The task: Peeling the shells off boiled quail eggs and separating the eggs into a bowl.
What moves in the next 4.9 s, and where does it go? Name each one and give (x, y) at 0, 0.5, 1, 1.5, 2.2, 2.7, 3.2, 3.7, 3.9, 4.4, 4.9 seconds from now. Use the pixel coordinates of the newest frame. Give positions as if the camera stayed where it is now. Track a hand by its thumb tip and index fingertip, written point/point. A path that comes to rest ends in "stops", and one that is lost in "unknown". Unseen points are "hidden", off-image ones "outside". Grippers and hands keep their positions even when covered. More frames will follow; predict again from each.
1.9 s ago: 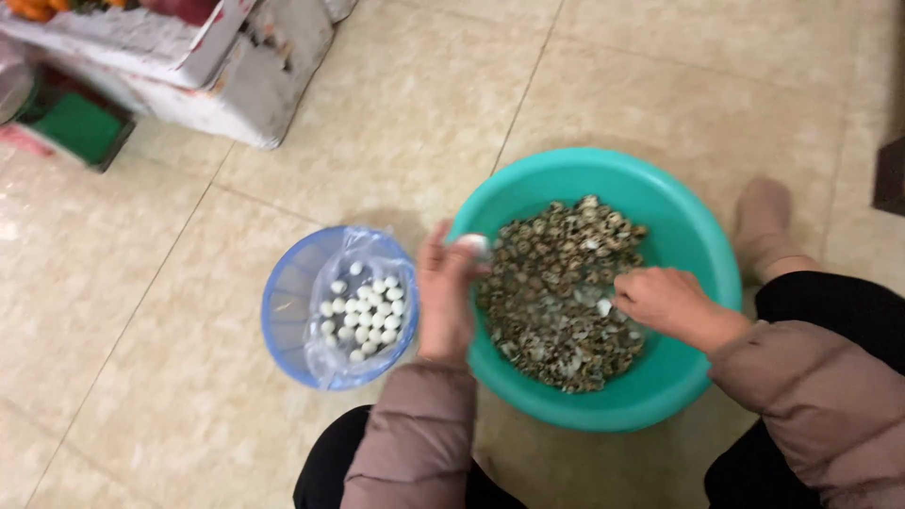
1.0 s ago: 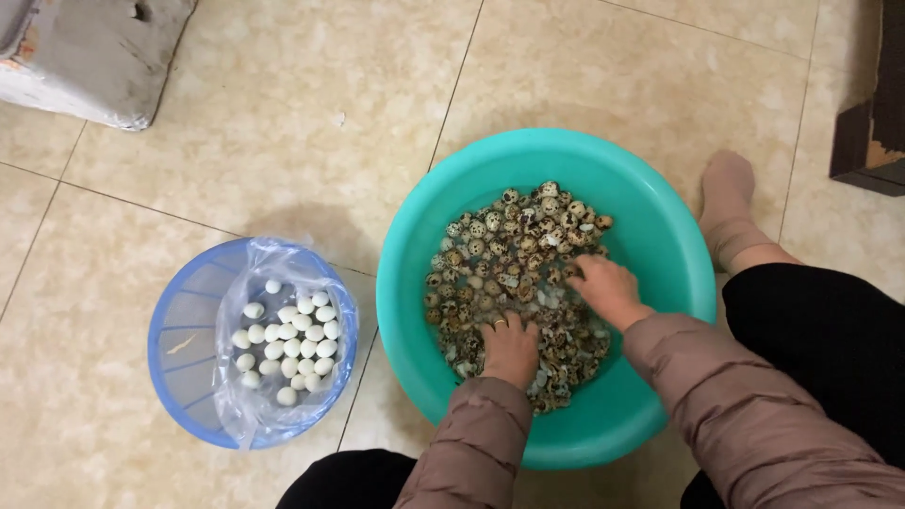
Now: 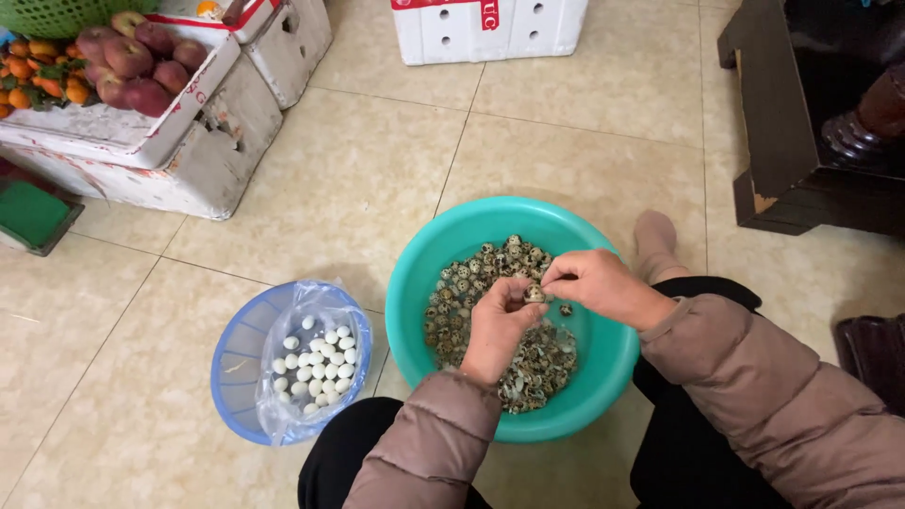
quail egg: (534, 293) (525, 294) (519, 279) (521, 282) (514, 275) (517, 280) (511, 272) (513, 274) (516, 274) (517, 274) (526, 276)
left hand: (546, 308)/(534, 289) (535, 302)/(523, 292) (520, 287)/(513, 268) (528, 290)/(521, 274) (519, 284)/(506, 269) (532, 289)/(507, 276) (527, 285)/(512, 261) (514, 282)/(506, 257) (517, 281)/(511, 264) stops
right hand: (549, 292)/(549, 287) (536, 284)/(551, 290) (540, 272)/(541, 274) (534, 259)/(539, 275) (538, 271)/(533, 275) (536, 268)/(536, 281) (537, 270)/(533, 279) (552, 258)/(552, 261) (538, 263)/(531, 264) (534, 255)/(535, 272) (545, 257)/(546, 266)

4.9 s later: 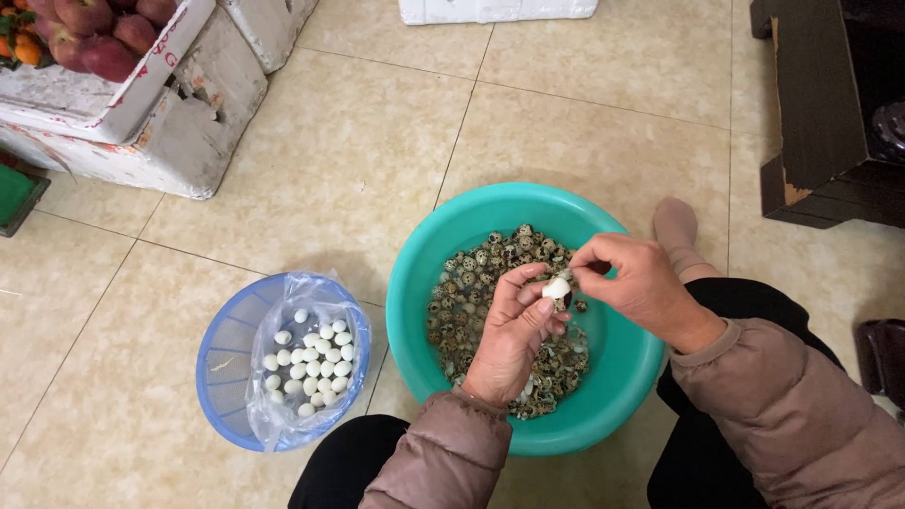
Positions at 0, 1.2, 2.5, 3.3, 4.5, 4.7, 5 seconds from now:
quail egg: (556, 288) (547, 293) (547, 294) (542, 292) (507, 281) (502, 282) (486, 288)
strip of eggshell: hidden hidden hidden hidden (570, 254) (571, 253) (571, 274)
left hand: (547, 298)/(543, 268) (555, 298)/(546, 275) (546, 302)/(547, 273) (547, 296)/(503, 252) (499, 289)/(470, 266) (491, 289)/(465, 269) (480, 300)/(436, 271)
right hand: (579, 269)/(581, 279) (569, 280)/(571, 290) (588, 280)/(580, 275) (574, 282)/(567, 288) (612, 255)/(603, 248) (618, 255)/(609, 248) (609, 275)/(597, 265)

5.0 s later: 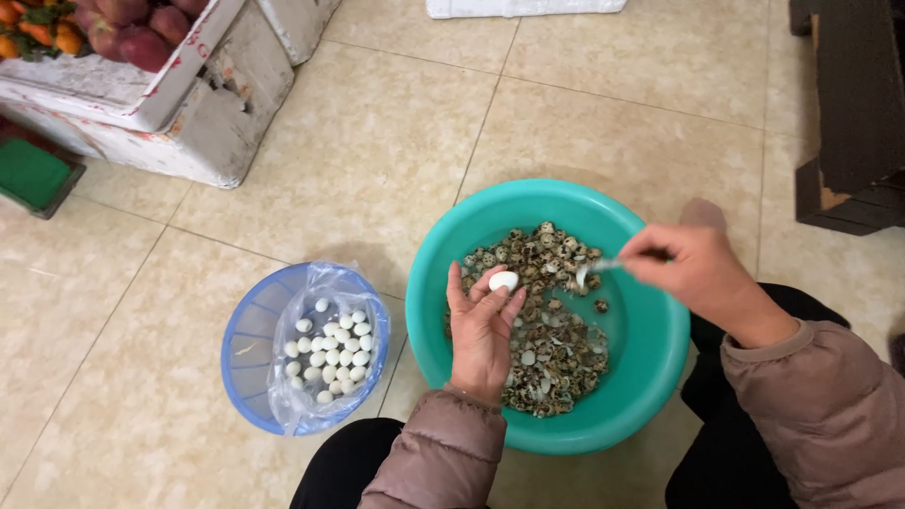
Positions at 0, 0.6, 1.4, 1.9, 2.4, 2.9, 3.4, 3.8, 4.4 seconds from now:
quail egg: (503, 281) (313, 336) hidden hidden hidden hidden hidden hidden hidden
quail egg: hidden hidden hidden (550, 271) (540, 255) (575, 281) (570, 278) (583, 273) (576, 270)
left hand: (497, 293)/(453, 263) (336, 333)/(265, 318) (532, 349)/(530, 330) (558, 283)/(535, 271) (561, 270)/(547, 262) (595, 296)/(586, 289) (586, 290)/(584, 284) (574, 273)/(573, 266) (573, 280)/(571, 270)
right hand: (631, 272)/(619, 261) (595, 306)/(581, 274) (583, 303)/(577, 291) (552, 270)/(547, 266) (555, 254)/(554, 249) (580, 279)/(581, 285) (572, 276)/(575, 285) (591, 263)/(575, 257) (583, 270)/(577, 275)

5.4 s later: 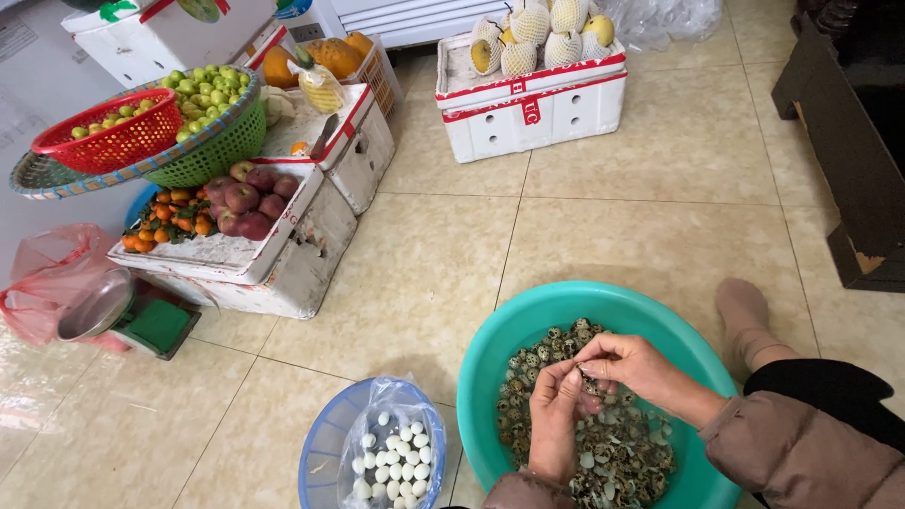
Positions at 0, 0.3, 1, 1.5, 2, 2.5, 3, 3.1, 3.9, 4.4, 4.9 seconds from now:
left hand: (575, 376)/(580, 366) (578, 379)/(581, 370) (580, 384)/(575, 365) (596, 392)/(582, 372) (602, 401)/(587, 373) (601, 400)/(587, 373) (594, 393)/(582, 366) (595, 393)/(583, 367) (599, 395)/(587, 370) (583, 386)/(578, 361) (573, 380)/(571, 361)
right hand: (588, 368)/(578, 368) (586, 372)/(584, 375) (597, 373)/(602, 377) (608, 378)/(614, 378) (608, 378)/(613, 379) (609, 380)/(613, 382) (613, 370)/(615, 369) (609, 374)/(607, 373) (609, 379)/(614, 381) (613, 370)/(613, 364) (612, 383)/(619, 382)

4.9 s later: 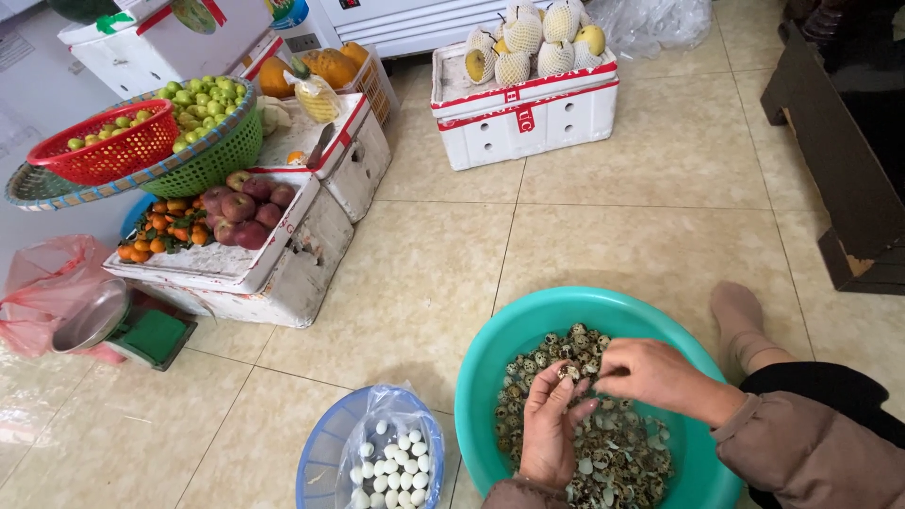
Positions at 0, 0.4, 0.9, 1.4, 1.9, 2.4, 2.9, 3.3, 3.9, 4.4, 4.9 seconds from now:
quail egg: (570, 373) (585, 380) (589, 383) (590, 385) (592, 382) (591, 379) (579, 372) (582, 380) stops
left hand: (567, 382)/(566, 363) (593, 396)/(583, 374) (597, 400)/(586, 376) (599, 401)/(588, 381) (599, 398)/(591, 377) (592, 393)/(587, 368) (579, 390)/(571, 360) (585, 392)/(574, 365) (592, 394)/(581, 369) (572, 383)/(578, 367) (589, 391)/(582, 370)
right hand: (606, 384)/(613, 384) (602, 377)/(602, 382) (608, 382)/(609, 383) (609, 382)/(616, 388) (612, 382)/(617, 384) (611, 373)/(617, 375) (618, 373)/(616, 367) (601, 371)/(598, 374) (602, 363)/(617, 385) (607, 374)/(615, 388) (608, 388)/(610, 395)

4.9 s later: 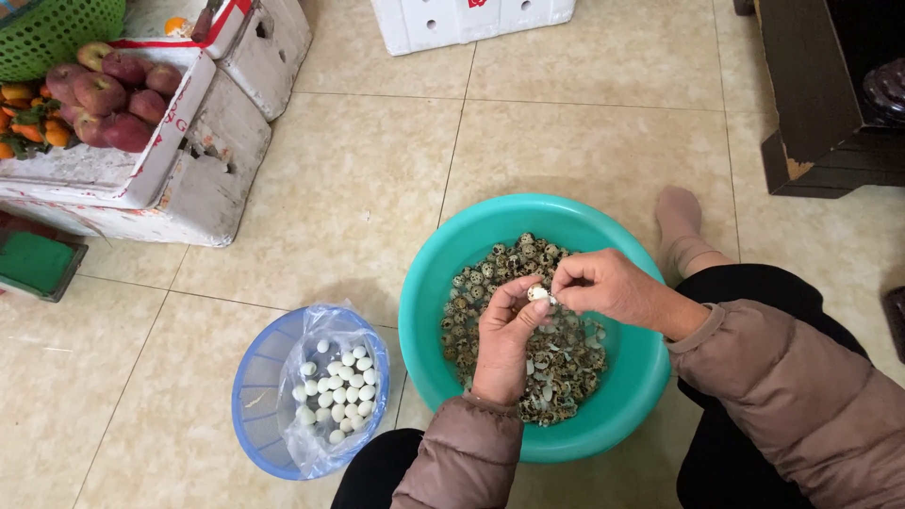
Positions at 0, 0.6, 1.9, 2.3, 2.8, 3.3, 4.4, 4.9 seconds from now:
right hand: (563, 297)/(565, 303) (567, 287)/(568, 288) (568, 291)/(568, 300) (575, 281)/(573, 289) (566, 287)/(562, 290) (563, 281)/(564, 296) (564, 279)/(563, 295) (566, 286)/(566, 296)

